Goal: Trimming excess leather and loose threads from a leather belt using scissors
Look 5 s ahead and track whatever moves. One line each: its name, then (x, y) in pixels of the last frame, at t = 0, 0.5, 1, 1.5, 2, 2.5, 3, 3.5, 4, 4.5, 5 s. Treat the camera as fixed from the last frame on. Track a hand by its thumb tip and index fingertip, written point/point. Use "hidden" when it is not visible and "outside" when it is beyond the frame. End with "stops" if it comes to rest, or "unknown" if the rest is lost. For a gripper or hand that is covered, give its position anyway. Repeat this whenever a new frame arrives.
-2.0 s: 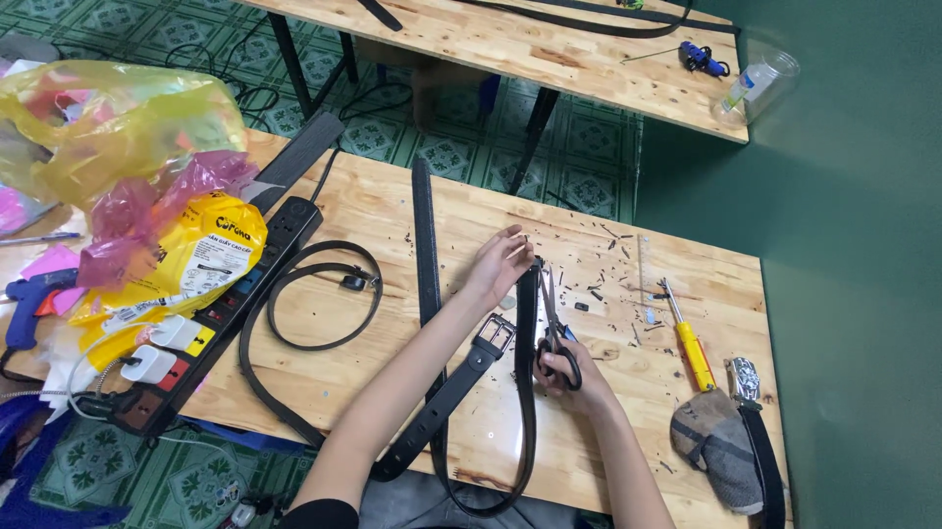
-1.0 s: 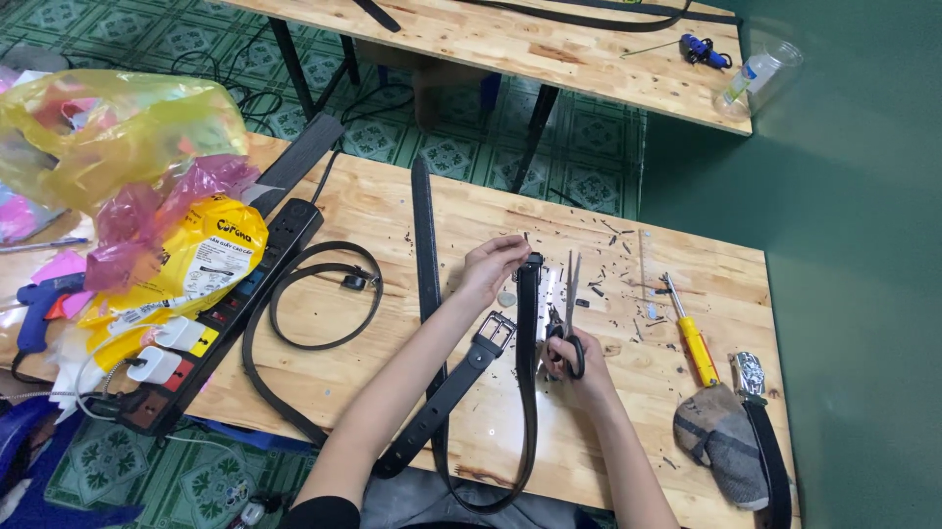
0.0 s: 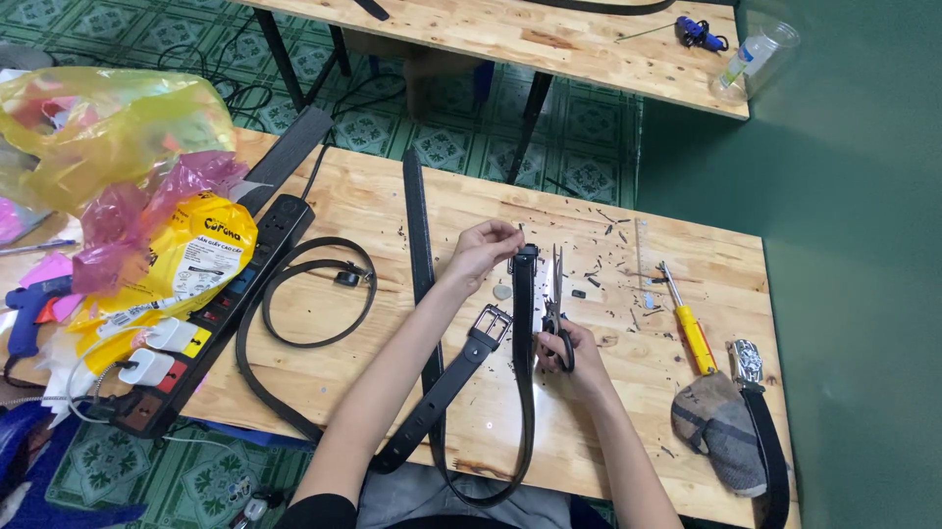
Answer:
black-handled scissors: (556, 314) (562, 313) (562, 312) (557, 311) (559, 314) (553, 319) (547, 328) (542, 336) (542, 336) (545, 334) (545, 328)
left hand: (525, 235)/(516, 228) (517, 215)/(517, 211) (505, 243)/(503, 222) (487, 267)/(497, 252) (512, 255)/(516, 232) (527, 260)/(533, 219) (524, 271)/(536, 204) (516, 296)/(544, 226) (519, 297)/(547, 233) (525, 292)/(551, 237) (530, 292)/(551, 240)
right hand: (536, 332)/(545, 344) (539, 332)/(549, 341) (540, 332)/(550, 341) (537, 332)/(544, 340) (537, 334)/(546, 339) (532, 344)/(542, 350) (532, 362)/(542, 360) stops

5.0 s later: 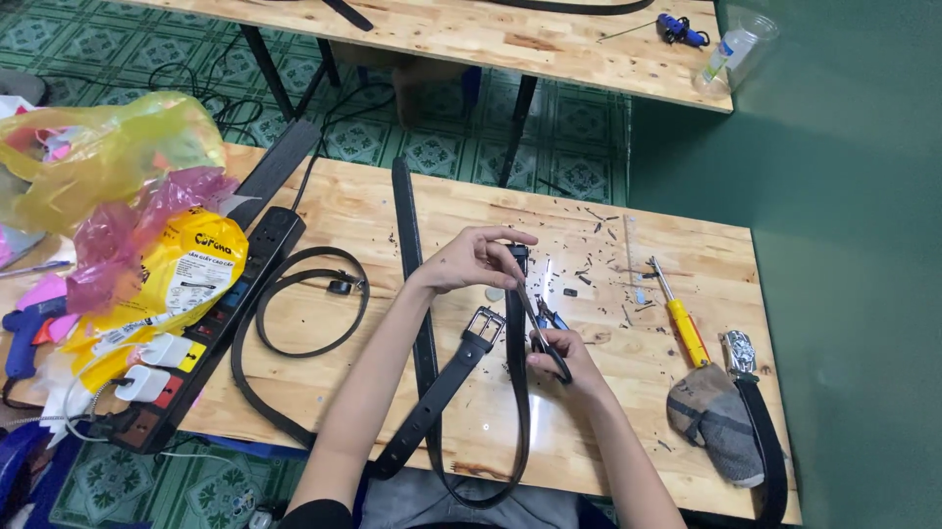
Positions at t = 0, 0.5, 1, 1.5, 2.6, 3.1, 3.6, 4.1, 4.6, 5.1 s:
left hand: (517, 292)/(535, 240) (517, 306)/(542, 255) (528, 313)/(555, 263) (528, 310)/(553, 265) (532, 300)/(554, 251) (529, 275)/(539, 236) (524, 262)/(524, 229) (510, 240)/(515, 229) (511, 233)/(515, 228) (513, 240)/(518, 228)
right hand: (521, 359)/(537, 362) (516, 363)/(528, 364) (528, 365)/(527, 360) (529, 364)/(532, 358) (531, 356)/(537, 358) stops

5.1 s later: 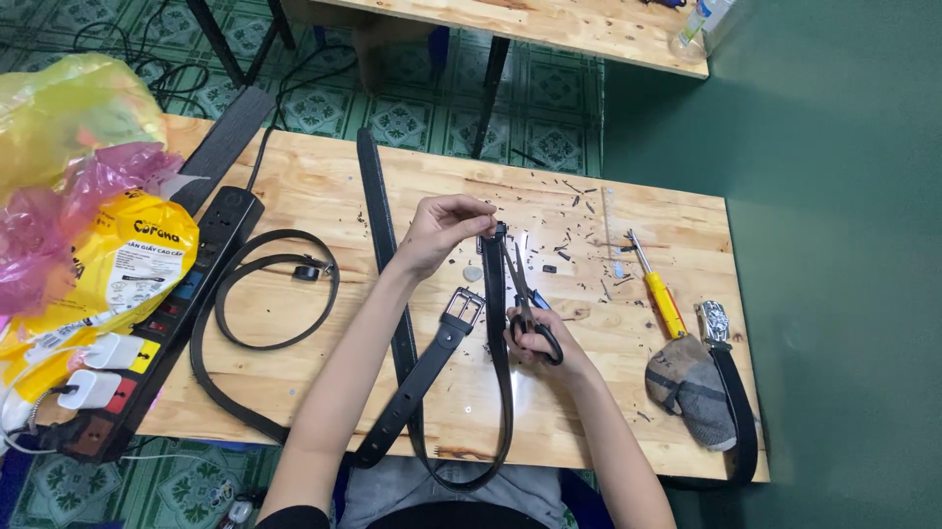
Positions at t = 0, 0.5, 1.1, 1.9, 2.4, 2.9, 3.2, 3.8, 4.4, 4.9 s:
black-handled scissors: (523, 300) (524, 300) (521, 299) (517, 302) (516, 305) (519, 302) (519, 301) (527, 304) (510, 311) (508, 312)
left hand: (489, 220)/(493, 207) (491, 223)/(495, 210) (486, 222)/(487, 211) (490, 230)/(491, 215) (477, 217)/(477, 205) (455, 249)/(455, 239) (457, 260)/(457, 248) (484, 232)/(484, 217) (451, 259)/(460, 253) (462, 260)/(466, 251)
right hand: (518, 341)/(518, 340) (518, 339)/(517, 341) (516, 334)/(512, 336) (508, 343)/(510, 343) (510, 345)/(509, 345) (504, 337)/(512, 334) (499, 329)/(513, 326) (505, 331)/(516, 329) (493, 337)/(512, 335) (494, 337)/(517, 337)

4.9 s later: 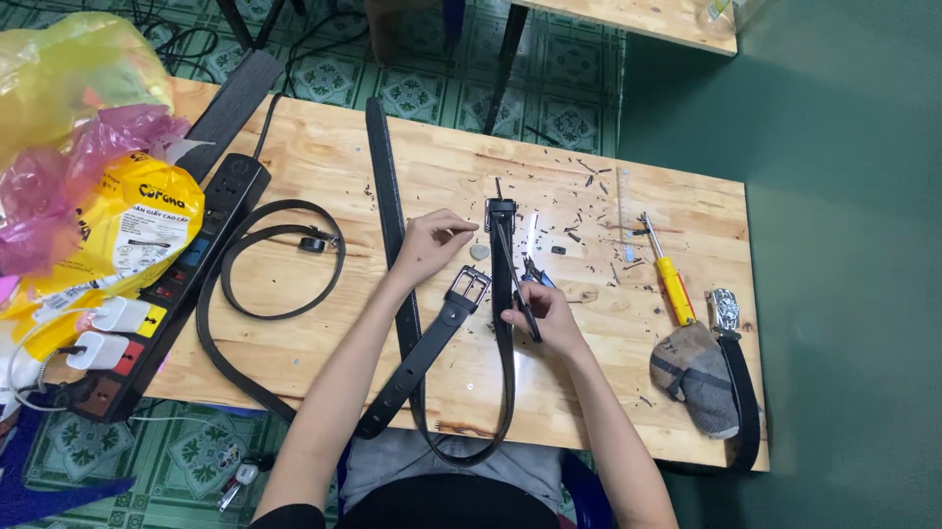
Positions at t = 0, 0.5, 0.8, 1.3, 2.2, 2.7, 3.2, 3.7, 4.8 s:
left hand: (471, 235)/(477, 226) (480, 232)/(484, 222) (472, 231)/(474, 217) (474, 246)/(475, 223) (475, 245)/(476, 218) (483, 254)/(486, 225) (489, 265)/(492, 236) (492, 267)/(495, 237) (489, 265)/(494, 230)

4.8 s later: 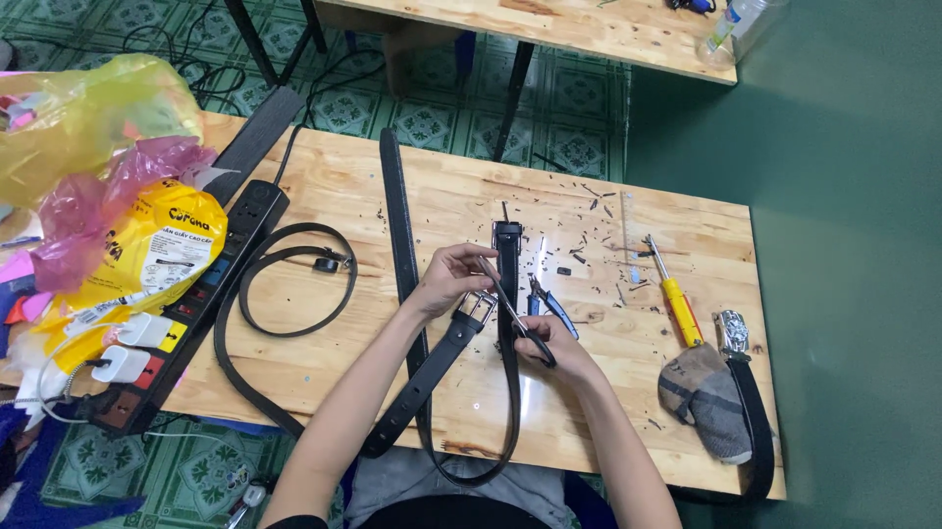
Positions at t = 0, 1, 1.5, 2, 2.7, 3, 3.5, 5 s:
left hand: (492, 287)/(497, 253) (492, 287)/(498, 247) (493, 285)/(498, 243) (494, 280)/(496, 241) (466, 244)/(459, 222) (469, 248)/(464, 233) (469, 249)/(465, 234) (478, 252)/(480, 237)

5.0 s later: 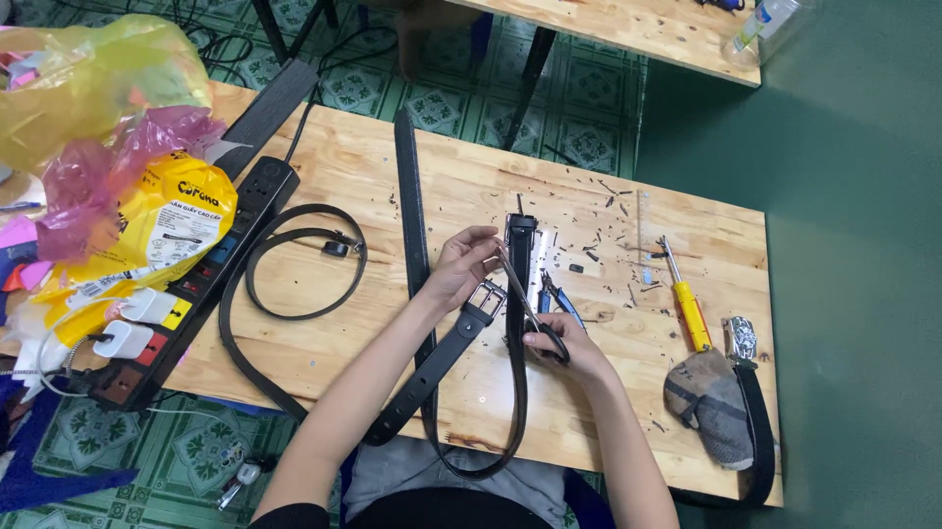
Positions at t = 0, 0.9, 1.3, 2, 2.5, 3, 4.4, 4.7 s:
black-handled scissors: (528, 310) (532, 307) (533, 305) (532, 307) (530, 305) (530, 306) (551, 296) (590, 276)
left hand: (494, 244)/(497, 229) (515, 263)/(515, 234) (514, 263)/(516, 235) (516, 266)/(518, 224) (516, 264)/(512, 211) (518, 267)/(511, 213) (486, 242)/(486, 219) (479, 234)/(479, 216)
right hand: (517, 341)/(533, 348) (521, 334)/(530, 344) (521, 330)/(531, 341) (520, 331)/(532, 340) (521, 332)/(532, 341) (512, 330)/(526, 345) (551, 320)/(538, 341) (550, 291)/(563, 308)

